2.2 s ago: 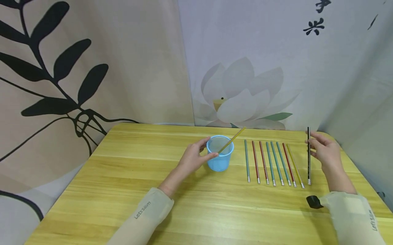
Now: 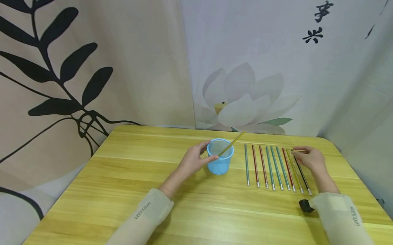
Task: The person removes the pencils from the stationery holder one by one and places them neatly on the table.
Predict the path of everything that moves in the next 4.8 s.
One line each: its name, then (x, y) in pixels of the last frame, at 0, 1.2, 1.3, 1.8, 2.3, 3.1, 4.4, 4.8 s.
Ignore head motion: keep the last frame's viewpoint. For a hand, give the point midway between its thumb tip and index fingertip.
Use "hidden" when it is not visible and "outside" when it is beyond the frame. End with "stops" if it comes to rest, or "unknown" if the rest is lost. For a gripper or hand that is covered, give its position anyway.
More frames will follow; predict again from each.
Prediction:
yellow pencil: (230, 145) (230, 145) (230, 145) (231, 145) (233, 149) (233, 146) (272, 126) (289, 133)
right hand: (289, 149) (242, 138) (240, 139) (234, 141) (232, 144) (231, 142) (273, 122) (288, 122)

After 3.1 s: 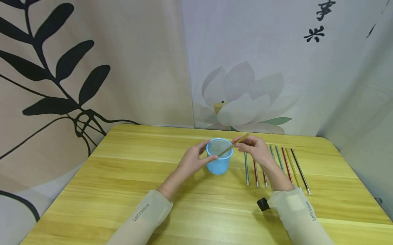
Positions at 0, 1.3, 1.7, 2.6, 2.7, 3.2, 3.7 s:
yellow pencil: (233, 146) (272, 127) (290, 133) (313, 153) (314, 156) (314, 167) hidden
right hand: (231, 142) (274, 122) (288, 122) (308, 140) (308, 143) (306, 152) unknown

